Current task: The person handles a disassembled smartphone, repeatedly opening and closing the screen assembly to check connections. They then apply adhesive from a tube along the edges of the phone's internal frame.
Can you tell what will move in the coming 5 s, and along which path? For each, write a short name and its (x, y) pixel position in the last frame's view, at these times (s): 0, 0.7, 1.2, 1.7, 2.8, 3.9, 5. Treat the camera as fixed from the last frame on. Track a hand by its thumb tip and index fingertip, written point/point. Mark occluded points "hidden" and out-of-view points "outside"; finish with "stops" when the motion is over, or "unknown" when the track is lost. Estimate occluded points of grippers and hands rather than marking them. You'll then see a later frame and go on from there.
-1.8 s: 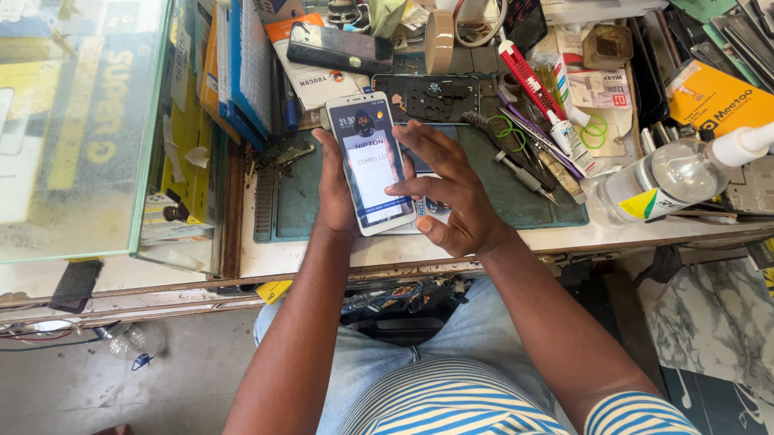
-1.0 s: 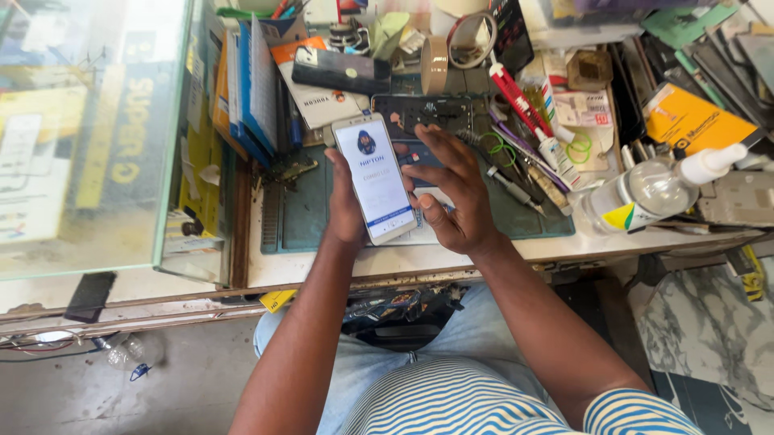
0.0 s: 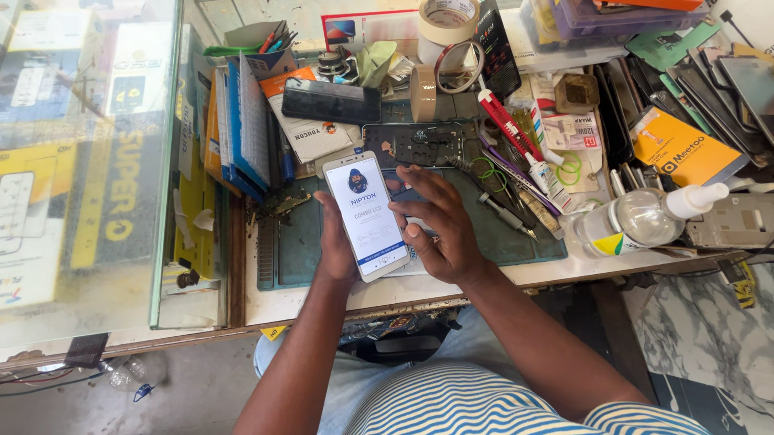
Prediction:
left hand: (315, 193)/(389, 185) (316, 195)/(383, 186) (315, 197)/(371, 180) (322, 198)/(381, 182) (325, 200)/(377, 182) (335, 202)/(370, 184) (327, 202)/(381, 187)
right hand: (407, 226)/(393, 206) (402, 237)/(389, 212) (402, 241)/(385, 215) (400, 242)/(385, 215) (378, 278)/(370, 228) (386, 257)/(385, 208) (412, 245)/(381, 208)

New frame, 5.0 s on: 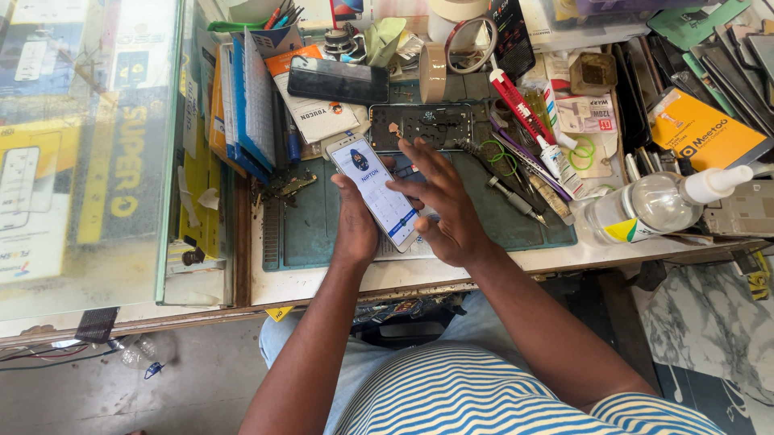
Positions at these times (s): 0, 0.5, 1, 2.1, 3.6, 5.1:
right hand: (419, 223)/(388, 186) (420, 236)/(384, 199) (430, 214)/(394, 193) (430, 211)/(399, 199) (403, 222)/(391, 170) (396, 243)/(380, 204)

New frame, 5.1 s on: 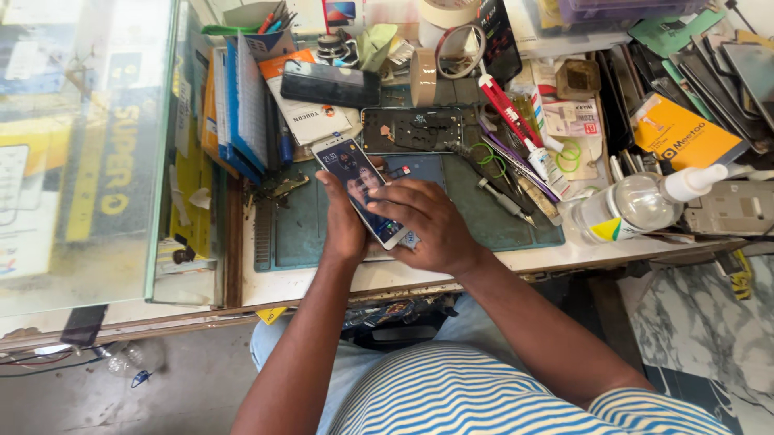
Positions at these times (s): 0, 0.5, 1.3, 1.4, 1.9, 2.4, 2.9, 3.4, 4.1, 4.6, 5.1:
white disassembled smartphone: (363, 192) (380, 179) (408, 171) (409, 172) (436, 156) (422, 203) (393, 213) (394, 213) (392, 215) (389, 210) (378, 225)
left hand: (314, 178)/(375, 166) (344, 172)/(370, 157) (395, 189)/(396, 177) (396, 189)/(397, 178) (262, 158)/(317, 125) (373, 275)/(363, 263) (352, 258)/(333, 246) (352, 258)/(324, 242) (359, 257)/(338, 260) (384, 263)/(354, 225) (409, 235)/(360, 204)
right hand: (389, 245)/(372, 206) (398, 200)/(397, 175) (434, 190)/(432, 170) (435, 191)/(433, 170) (465, 178)/(463, 159) (448, 215)/(443, 196) (425, 219)/(420, 199) (424, 219)/(418, 198) (420, 221)/(415, 201) (415, 227)/(415, 201) (392, 283)/(399, 233)

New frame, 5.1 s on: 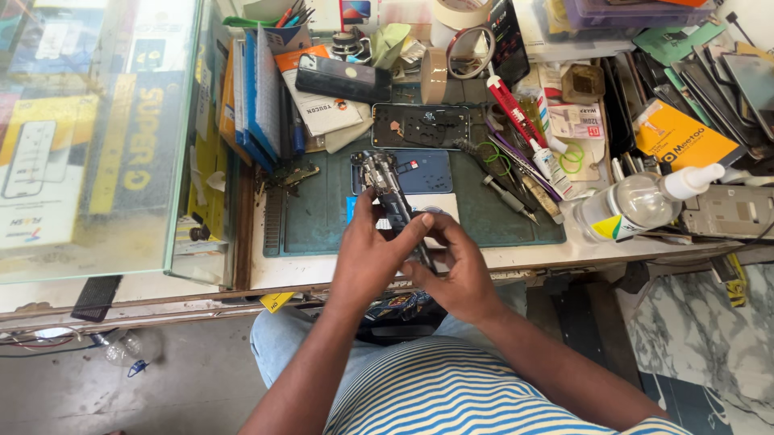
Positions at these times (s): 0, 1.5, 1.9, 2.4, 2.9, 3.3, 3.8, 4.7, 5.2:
white disassembled smartphone: (397, 211) (422, 225) (424, 224) (431, 226) (435, 227) (435, 220) (438, 220) (434, 227) (413, 204)
left hand: (429, 221)/(379, 192) (445, 244)/(400, 193) (448, 244)/(407, 191) (453, 251)/(407, 185) (450, 250)/(416, 186) (444, 246)/(407, 173) (436, 261)/(398, 169) (418, 276)/(376, 174) (408, 241)/(370, 171)
right hand: (407, 268)/(416, 221) (443, 266)/(429, 210) (440, 266)/(428, 211) (448, 274)/(435, 203) (446, 275)/(447, 200) (448, 269)/(459, 193) (447, 275)/(481, 189) (449, 280)/(477, 192) (439, 242)/(460, 155)

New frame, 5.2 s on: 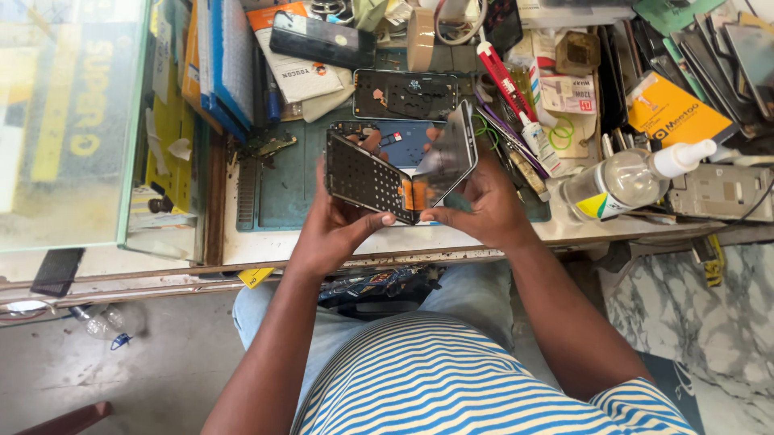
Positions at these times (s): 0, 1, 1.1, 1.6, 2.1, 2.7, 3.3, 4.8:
white disassembled smartphone: (399, 179) (363, 186) (360, 185) (353, 192) (350, 198) (357, 179) (357, 173) (393, 160)
left hand: (393, 219)/(353, 142) (343, 206)/(335, 171) (342, 211)/(333, 174) (335, 236)/(319, 199) (328, 235)/(310, 191) (342, 213)/(312, 158) (351, 182)/(348, 158) (397, 182)/(373, 127)
right hand: (426, 219)/(450, 126) (401, 224)/(401, 120) (397, 227)/(386, 123) (381, 233)/(339, 149) (380, 235)/(328, 158) (383, 224)/(341, 145) (378, 223)/(344, 141) (409, 202)/(397, 124)

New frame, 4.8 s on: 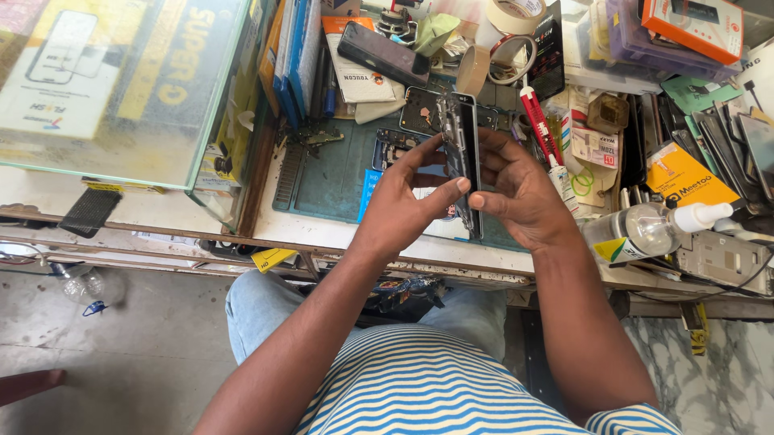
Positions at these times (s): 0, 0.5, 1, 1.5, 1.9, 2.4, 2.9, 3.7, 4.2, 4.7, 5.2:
white disassembled smartphone: (461, 166) (440, 161) (433, 169) (427, 177) (426, 187) (433, 187) (433, 191) (410, 173) (426, 173) (442, 171) (421, 187)
left hand: (465, 185)/(442, 135) (446, 177)/(429, 142) (436, 179)/(422, 149) (455, 188)/(426, 147) (452, 210)/(432, 153) (464, 217)/(435, 164) (458, 215)/(431, 164) (442, 177)/(411, 153) (436, 176)/(421, 151) (374, 145)/(401, 150) (381, 186)/(380, 168)
right hand: (475, 204)/(469, 136) (441, 208)/(452, 140) (438, 208)/(454, 138) (455, 213)/(469, 165) (475, 226)/(463, 183) (459, 199)/(455, 184) (455, 200)/(455, 184) (443, 217)/(443, 169) (449, 192)/(452, 174) (458, 184)/(462, 172) (444, 218)/(439, 205)

